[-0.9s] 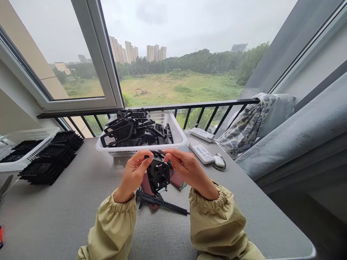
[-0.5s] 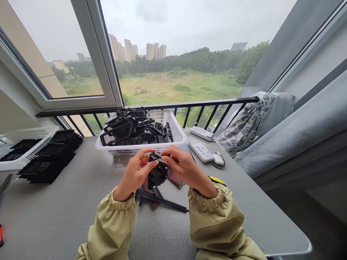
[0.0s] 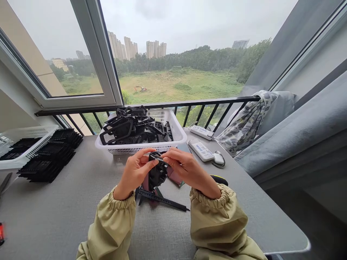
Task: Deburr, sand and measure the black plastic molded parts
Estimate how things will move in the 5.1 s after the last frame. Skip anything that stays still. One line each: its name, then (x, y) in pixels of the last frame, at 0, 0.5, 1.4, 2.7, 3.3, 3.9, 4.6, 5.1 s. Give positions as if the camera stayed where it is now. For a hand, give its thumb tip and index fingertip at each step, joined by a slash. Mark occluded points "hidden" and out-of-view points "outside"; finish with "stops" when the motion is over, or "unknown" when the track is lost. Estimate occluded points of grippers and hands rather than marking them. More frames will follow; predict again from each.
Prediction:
black plastic molded part: (157, 171) (156, 173) (158, 179) (162, 174) (165, 163) (164, 164) (163, 167) (163, 168)
small metal deburring blade: (159, 155) (161, 155) (165, 153) (163, 158) (174, 156) (172, 157) (173, 160) (172, 160)
left hand: (158, 161)/(156, 152) (158, 160)/(157, 153) (150, 151)/(148, 151) (158, 159)/(149, 152) (157, 159)/(150, 152) (159, 162)/(154, 154) stops
right hand: (164, 158)/(161, 163) (165, 156)/(161, 161) (164, 154)/(163, 153) (161, 160)/(158, 160) (167, 155)/(165, 153) (162, 157)/(158, 158) (161, 158)/(158, 160) (161, 158)/(158, 162)

